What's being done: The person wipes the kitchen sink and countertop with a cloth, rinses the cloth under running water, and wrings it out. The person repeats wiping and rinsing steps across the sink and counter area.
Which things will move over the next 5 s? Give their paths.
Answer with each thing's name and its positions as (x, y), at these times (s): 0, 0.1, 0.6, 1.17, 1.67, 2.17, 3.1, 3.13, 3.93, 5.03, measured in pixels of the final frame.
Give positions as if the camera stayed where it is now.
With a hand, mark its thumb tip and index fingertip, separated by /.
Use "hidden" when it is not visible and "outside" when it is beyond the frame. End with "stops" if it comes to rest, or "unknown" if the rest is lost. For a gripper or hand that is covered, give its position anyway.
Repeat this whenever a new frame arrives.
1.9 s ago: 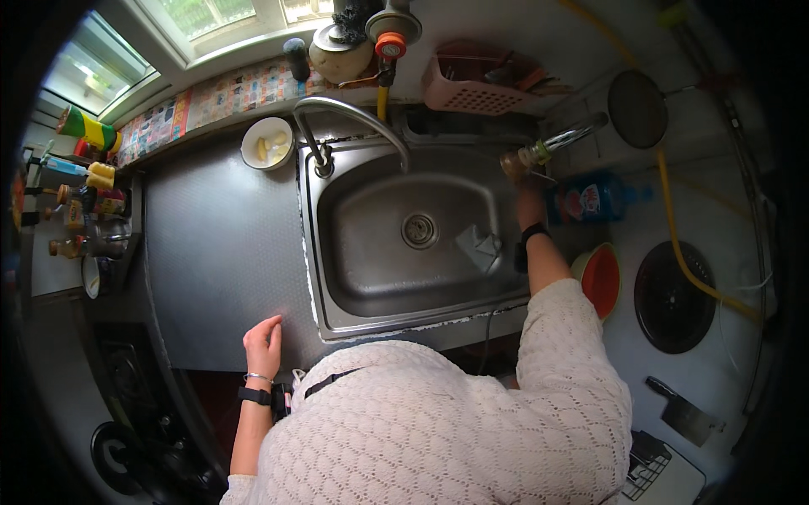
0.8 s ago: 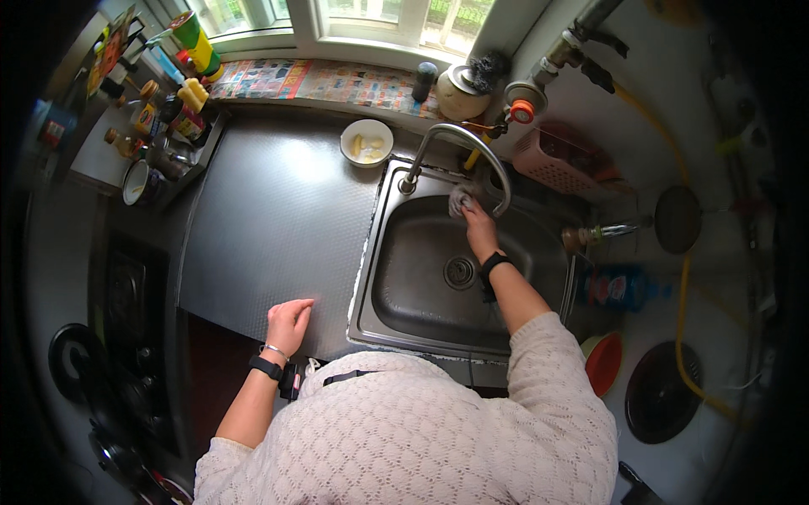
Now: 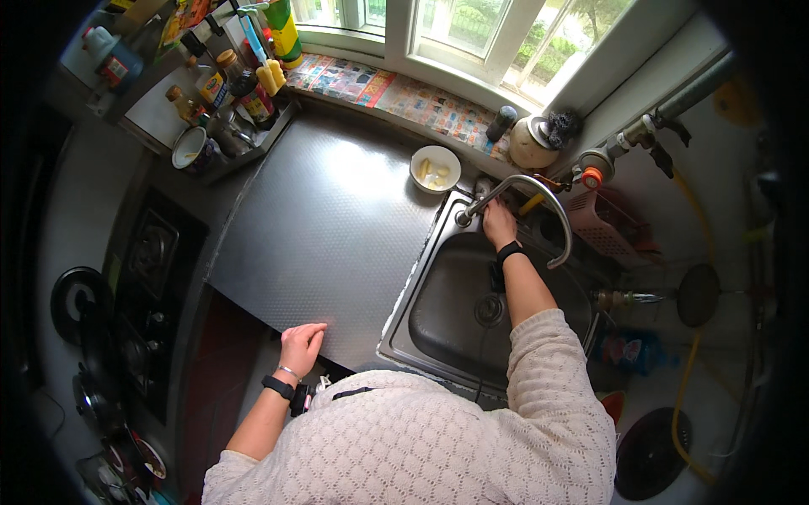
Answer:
gray cloth with pink trim: (487, 191) (492, 193) (459, 232) (407, 259) (416, 247) (390, 342) (502, 376) (516, 383) (468, 364) (514, 374)
left hand: (321, 334)/(324, 328) (324, 327)/(327, 322) (327, 323)/(330, 318) (303, 329)/(306, 324) (295, 328)/(299, 323) (322, 315)/(327, 310) (341, 320)/(347, 315) (341, 320)/(347, 315) (336, 319)/(342, 314) (333, 320)/(338, 315)
right hand: (487, 207)/(487, 197) (492, 207)/(494, 201) (463, 244)/(463, 235) (411, 274)/(411, 266) (411, 269)/(413, 264) (400, 366)/(392, 354) (499, 391)/(503, 383) (511, 393)/(515, 386) (463, 374)/(466, 373) (508, 385)/(517, 382)

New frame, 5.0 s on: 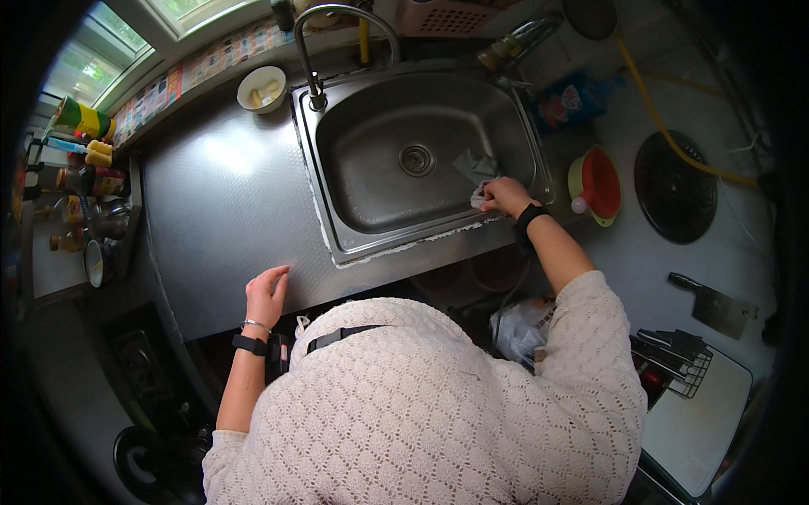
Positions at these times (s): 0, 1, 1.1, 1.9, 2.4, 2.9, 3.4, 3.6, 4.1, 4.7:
gray cloth with pink trim: (482, 197) (501, 190) (494, 192) (397, 218) (479, 197) (354, 224) (325, 130) (320, 119) (318, 126) (316, 177)
left hand: (284, 277)/(286, 270) (274, 283)/(275, 277) (275, 283)/(276, 276) (278, 277)/(278, 269) (281, 273)/(281, 265) (275, 274)/(274, 267) (264, 285)/(263, 278) stops
right hand: (485, 210)/(490, 202) (500, 203)/(506, 199) (492, 206)/(498, 202) (404, 231)/(402, 224) (482, 209)/(478, 202) (364, 247)/(348, 229) (335, 154)/(315, 138) (330, 136)/(313, 125) (322, 144)/(313, 132) (324, 200)/(324, 194)

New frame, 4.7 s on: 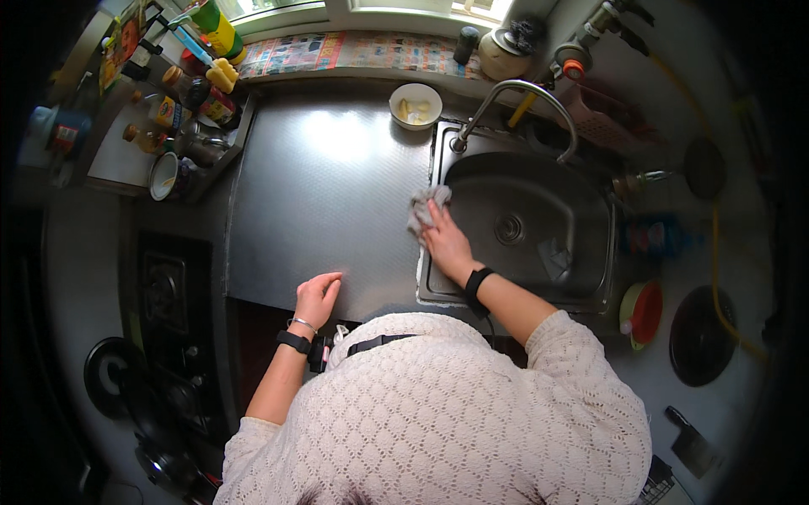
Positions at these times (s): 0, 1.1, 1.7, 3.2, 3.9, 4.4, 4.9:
gray cloth with pink trim: (427, 210) (523, 268) (533, 286) (595, 207) (582, 177) (472, 144) (501, 151)
left hand: (336, 282)/(337, 274) (351, 282)/(352, 274) (352, 284)/(354, 278) (369, 284)/(368, 279) (362, 292)/(361, 287) (359, 300)/(358, 293) (355, 302)/(355, 296)
right hand: (426, 233)/(428, 228) (526, 274)/(526, 268) (532, 300)/(536, 295) (590, 210)/(589, 205) (579, 178)/(574, 173) (485, 159)/(481, 145) (507, 163)/(503, 154)

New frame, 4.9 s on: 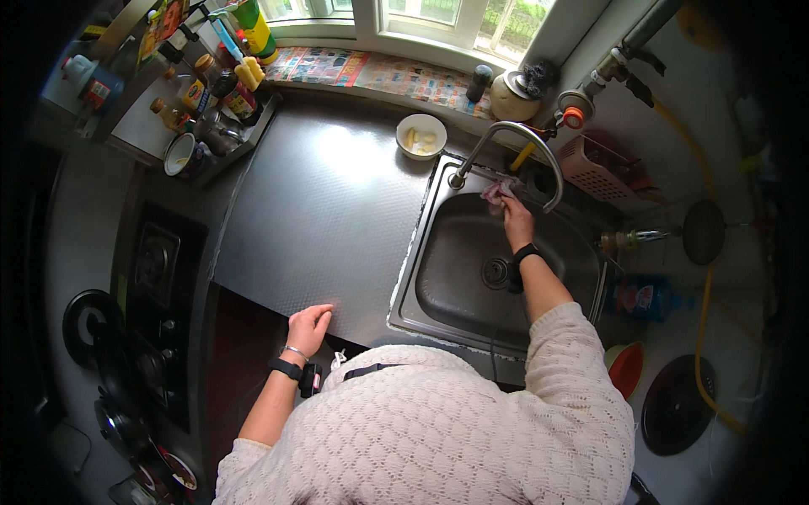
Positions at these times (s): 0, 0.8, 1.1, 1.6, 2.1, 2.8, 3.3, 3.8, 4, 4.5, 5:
gray cloth with pink trim: (499, 193) (415, 198) (379, 264) (368, 291) (366, 276) (337, 268) (354, 270) (341, 267) (339, 269) (321, 284) (262, 263)
left hand: (328, 314)/(330, 308) (319, 316)/(320, 309) (332, 311)/(335, 296) (324, 280)/(329, 275) (331, 291)/(332, 276) (319, 291)/(320, 269) (327, 266)/(320, 262) (296, 266)/(291, 260) (315, 277)/(318, 261) (317, 304)/(313, 282) (261, 278)/(255, 257)
right hand: (504, 206)/(500, 196) (419, 216)/(420, 207) (388, 292)/(385, 284) (395, 275)/(385, 263) (406, 256)/(403, 241) (384, 295)/(368, 275) (400, 289)/(395, 273) (405, 295)/(398, 279) (374, 297)/(362, 279) (362, 318)/(348, 303) (292, 293)/(281, 278)

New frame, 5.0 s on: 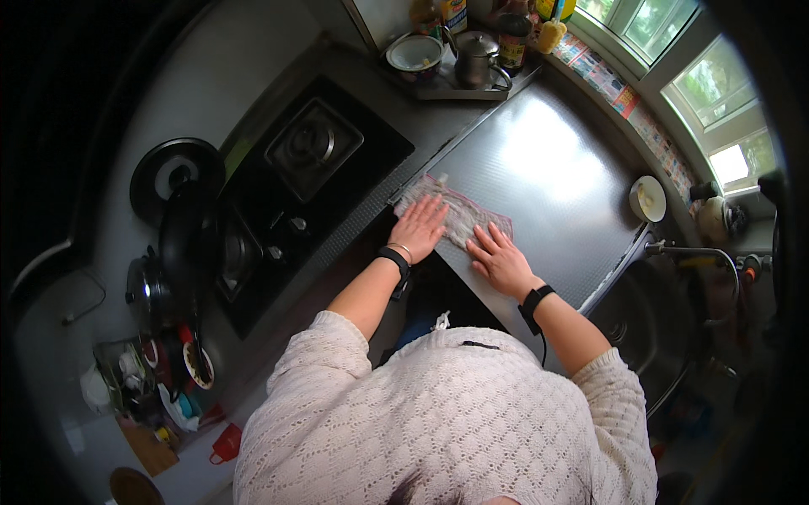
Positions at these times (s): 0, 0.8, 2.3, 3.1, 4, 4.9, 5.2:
gray cloth with pink trim: (455, 216) (409, 217) (387, 209) (355, 243) (280, 321) (239, 328) (252, 338)
left hand: (442, 229)/(445, 204) (391, 225)/(386, 199) (374, 223)/(380, 198) (342, 264)/(340, 238) (288, 334)/(270, 319) (236, 323)/(223, 316) (266, 343)/(249, 330)
right hand: (476, 263)/(470, 243) (432, 268)/(428, 244) (416, 234)/(417, 221) (395, 262)/(389, 253) (312, 325)/(295, 315) (287, 334)/(281, 329) (298, 333)/(294, 328)

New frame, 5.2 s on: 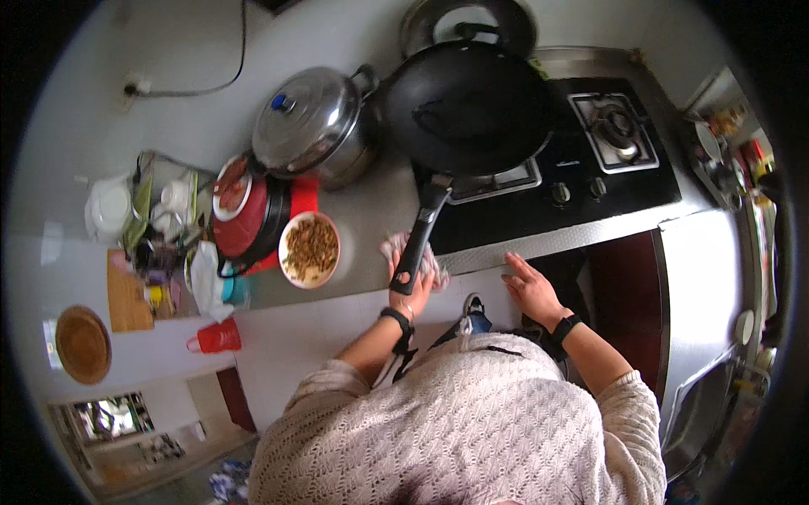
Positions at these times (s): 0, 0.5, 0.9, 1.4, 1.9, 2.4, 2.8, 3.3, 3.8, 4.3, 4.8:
gray cloth with pink trim: (415, 260) (522, 235) (573, 218) (613, 206) (663, 195) (662, 224) (660, 249) (702, 224) (717, 216) (690, 312) (678, 373)
left hand: (431, 275)/(416, 249) (529, 261)/(533, 233) (579, 240)/(582, 215) (624, 226)/(622, 203) (668, 216)/(670, 199) unknown
right hand: (511, 286)/(506, 277) (592, 337)/(593, 327) (624, 375)/(627, 368) (629, 388)/(632, 381) unknown

